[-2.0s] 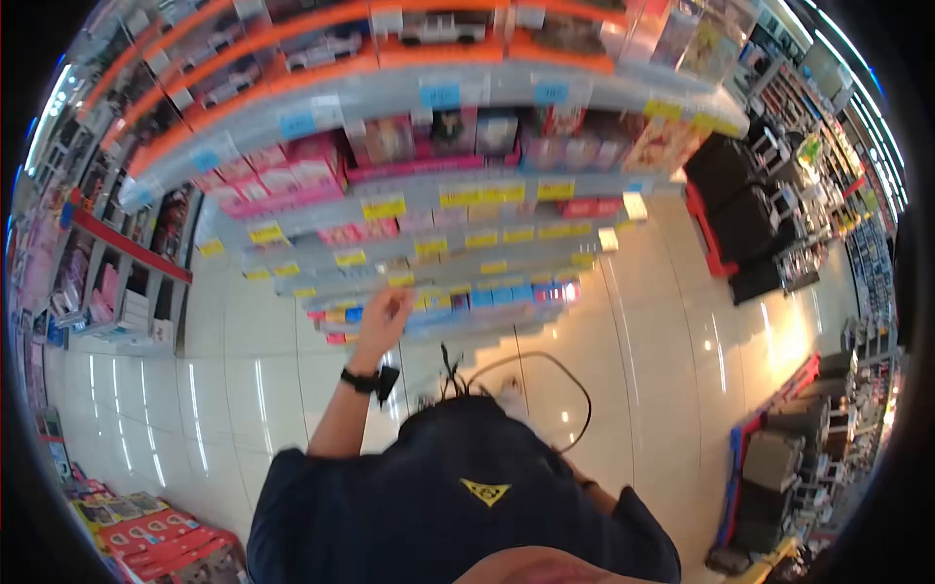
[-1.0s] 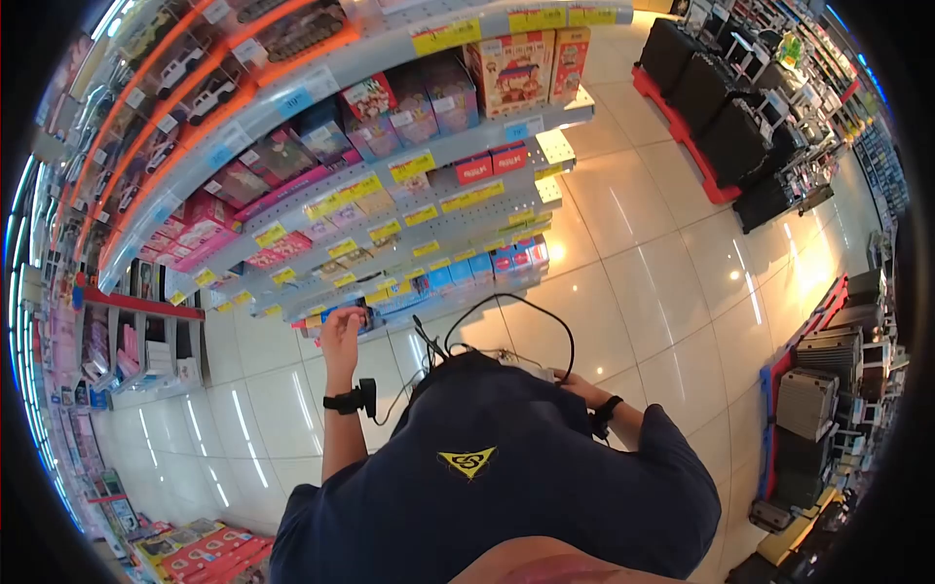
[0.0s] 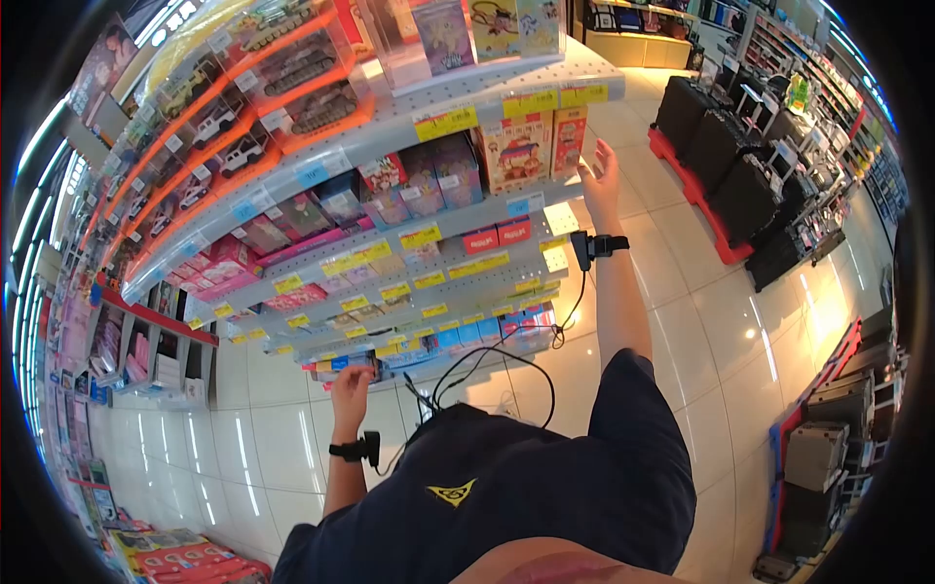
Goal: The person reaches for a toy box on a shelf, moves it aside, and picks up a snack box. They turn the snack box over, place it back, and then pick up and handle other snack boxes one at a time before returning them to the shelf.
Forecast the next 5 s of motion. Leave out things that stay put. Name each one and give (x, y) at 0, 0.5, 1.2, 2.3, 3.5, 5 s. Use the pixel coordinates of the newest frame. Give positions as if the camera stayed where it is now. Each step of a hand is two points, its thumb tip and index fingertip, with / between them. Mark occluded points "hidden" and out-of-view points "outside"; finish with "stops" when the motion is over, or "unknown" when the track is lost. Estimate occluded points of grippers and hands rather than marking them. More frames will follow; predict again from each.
narrow orange toy box: (567, 142) (564, 143) (576, 139) (566, 138) (583, 131) (583, 131)
left hand: (366, 373)/(368, 370) (357, 394)/(359, 391) (363, 395)/(365, 393) (379, 392)/(381, 389) (344, 402)/(345, 399) (321, 402)/(324, 399)
right hand: (581, 162)/(598, 141) (554, 161)/(563, 134) (554, 157)/(583, 145) (550, 161)/(580, 135) (476, 152)/(508, 106) (567, 177)/(589, 166)

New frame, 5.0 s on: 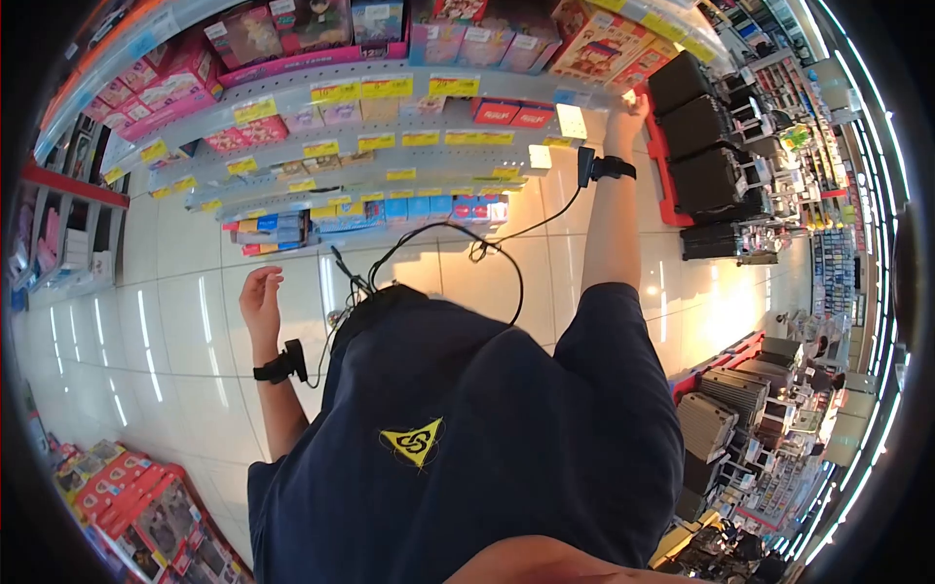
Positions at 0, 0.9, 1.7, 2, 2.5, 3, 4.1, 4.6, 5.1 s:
red and blue snack box: (533, 117) (533, 117) (533, 117) (534, 115) (548, 112) (544, 121) (552, 140) (551, 145) (566, 150)
red and blue snack box: (495, 112) (495, 112) (495, 112) (495, 105) (502, 96) (506, 105) (527, 134) (524, 139) (539, 144)
left hand: (272, 275)/(275, 270) (276, 331)/(280, 327) (421, 177)/(417, 161) (487, 130)/(473, 108) (488, 126)/(479, 97) (492, 126)/(476, 91) (505, 150)/(511, 115) (508, 153)/(511, 119) (527, 156)/(528, 122)
right hand: (612, 92)/(633, 92) (524, 100)/(553, 111) (519, 124)/(554, 118) (524, 132)/(556, 121) (539, 127)/(561, 117) (544, 122)/(562, 103) (538, 131)/(582, 117) (540, 126)/(586, 122) (554, 124)/(605, 129)

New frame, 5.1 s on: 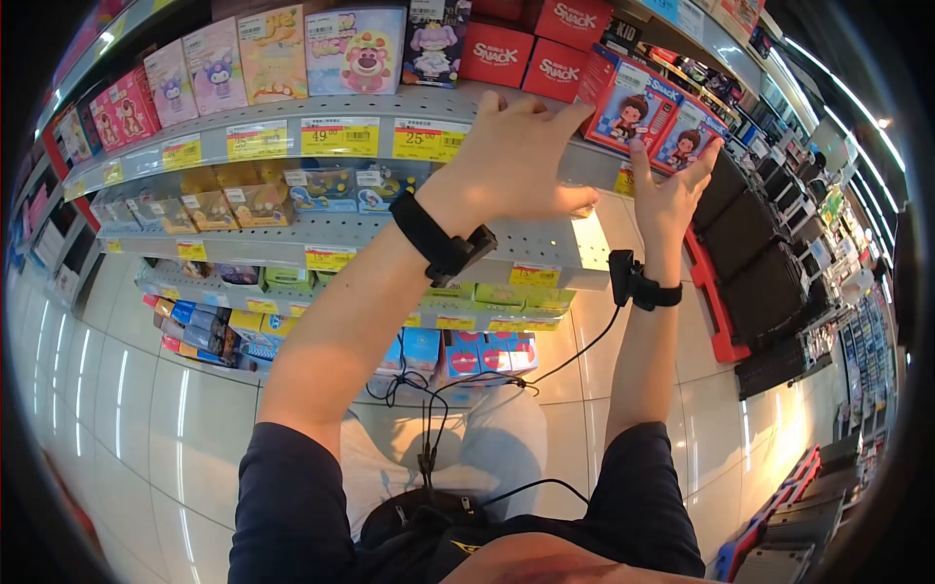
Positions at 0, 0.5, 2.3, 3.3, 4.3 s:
red and blue snack box: (688, 142) (726, 148) stops
red and blue snack box: (628, 107) (614, 120) stops
left hand: (586, 197)/(584, 108) (525, 92)/(514, 44) (512, 143)/(495, 110) stops
right hand: (628, 146)/(719, 145) (652, 155)/(731, 149) (540, 29)/(572, 20) (528, 16)/(550, 1) (537, 54)/(528, 1)

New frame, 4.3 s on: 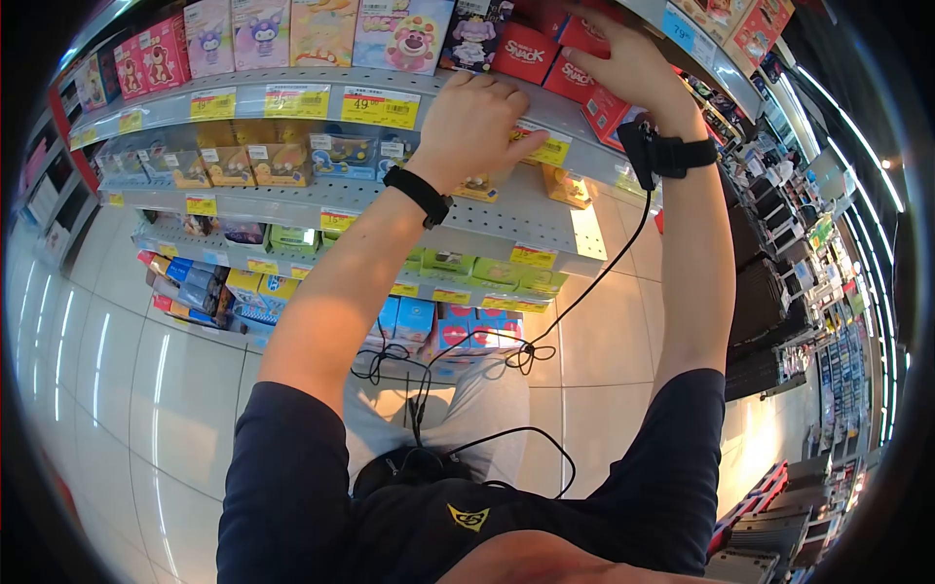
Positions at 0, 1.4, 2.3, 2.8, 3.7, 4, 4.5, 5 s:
red and blue snack box: (718, 162) (718, 162) (718, 162) (718, 162) (699, 152) (714, 153) (712, 131) (709, 159)
red and blue snack box: (609, 117) (626, 115) (615, 101) (627, 103) (675, 129) stops
red and blue snack box: (584, 32) (546, 70) (561, 73) stops
left hand: (537, 134)/(519, 105) (538, 112)/(546, 70) (537, 119)/(554, 77) (542, 118)/(552, 74) (540, 117)/(549, 70) (540, 117)/(547, 71) (541, 117)/(544, 69) (542, 114)/(534, 58)
right hand: (566, 59)/(564, 11) (626, 82)/(643, 34) (613, 104)/(633, 63) (578, 141)/(630, 107) (651, 152)/(727, 145) (674, 155)/(730, 157) (670, 133)/(716, 126) (664, 157)/(726, 154)

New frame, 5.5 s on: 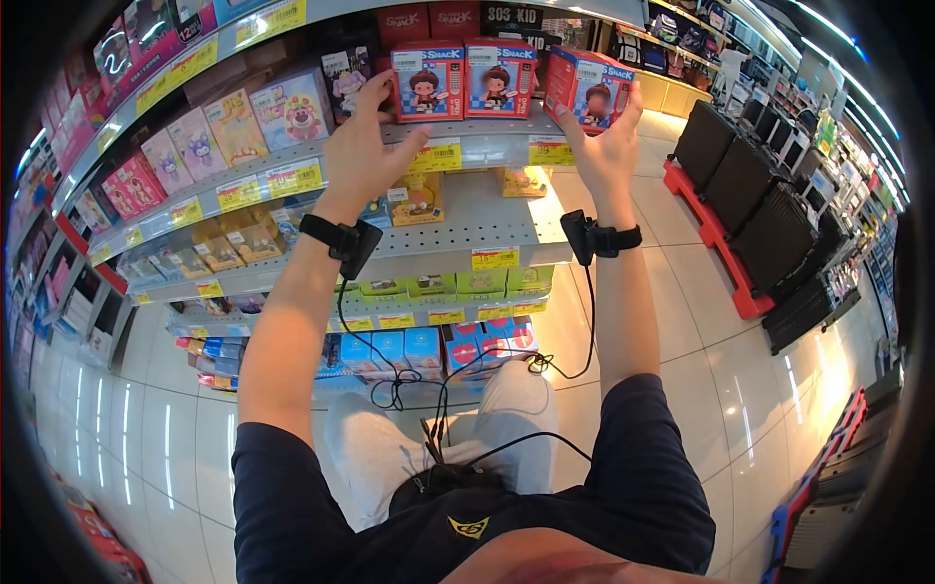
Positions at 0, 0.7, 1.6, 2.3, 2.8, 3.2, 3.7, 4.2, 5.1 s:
red and blue snack box: (590, 92) (615, 98) (608, 97) (606, 97) (606, 96) (604, 95) (604, 95) (604, 92) (594, 97)
red and blue snack box: (428, 83) (471, 81) (471, 81) (471, 81) (471, 81) (471, 81) (471, 81) (471, 81) (437, 90)
red and blue snack box: hidden (411, 77) (415, 81) (412, 99) (405, 69) (403, 80) (404, 73) (409, 66) hidden
left hand: (424, 130)/(388, 77) (396, 65)/(398, 36) (402, 72)/(425, 45) (394, 144)/(424, 56) (406, 82)/(404, 33) (394, 64)/(415, 25) (394, 69)/(403, 32) (395, 58)/(415, 24) (433, 97)/(421, 45)

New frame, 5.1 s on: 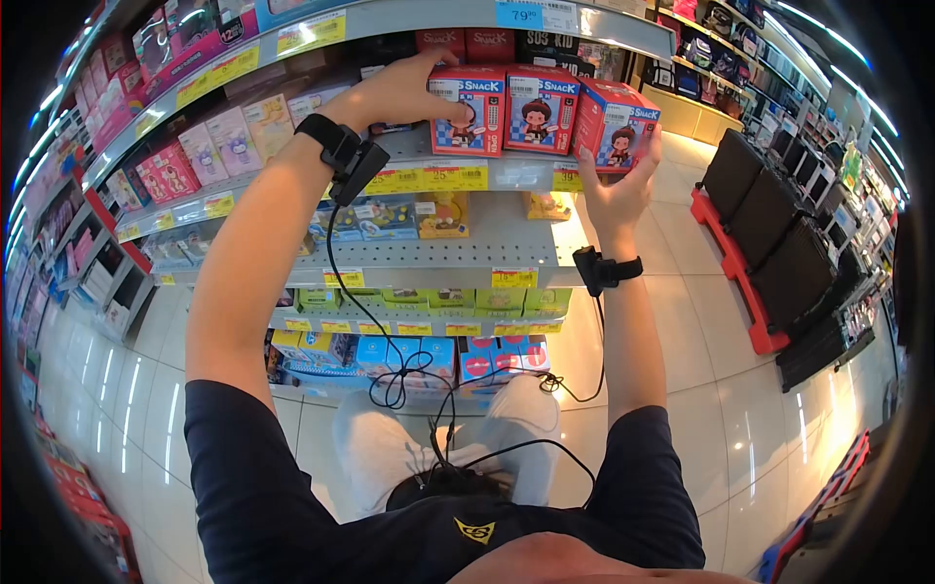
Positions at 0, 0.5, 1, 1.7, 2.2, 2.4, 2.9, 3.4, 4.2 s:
red and blue snack box: (617, 130) (580, 126) (570, 119) (592, 115) stops
red and blue snack box: (541, 112) (541, 112) (541, 112) (541, 112) (497, 113) (496, 122) (411, 144) (386, 152) (387, 150)
red and blue snack box: (467, 114) (429, 119) (425, 111) (442, 111) (436, 121) (420, 129) (341, 163) (336, 160) (335, 156)
left hand: (463, 120)/(455, 67) (428, 121)/(415, 72) (421, 112)/(403, 65) (437, 109)/(426, 60) (498, 109)/(481, 59) (480, 111)/(474, 58) (380, 138)/(395, 78) (383, 141)/(385, 79) (379, 135)/(389, 77)
right hand: (581, 152)/(657, 126) (537, 152)/(623, 121) (527, 148)/(613, 117) (559, 136)/(641, 117) (548, 140)/(621, 117) (547, 142)/(624, 117) (488, 153)/(496, 125) (476, 95)/(490, 86) (495, 78)/(497, 69)

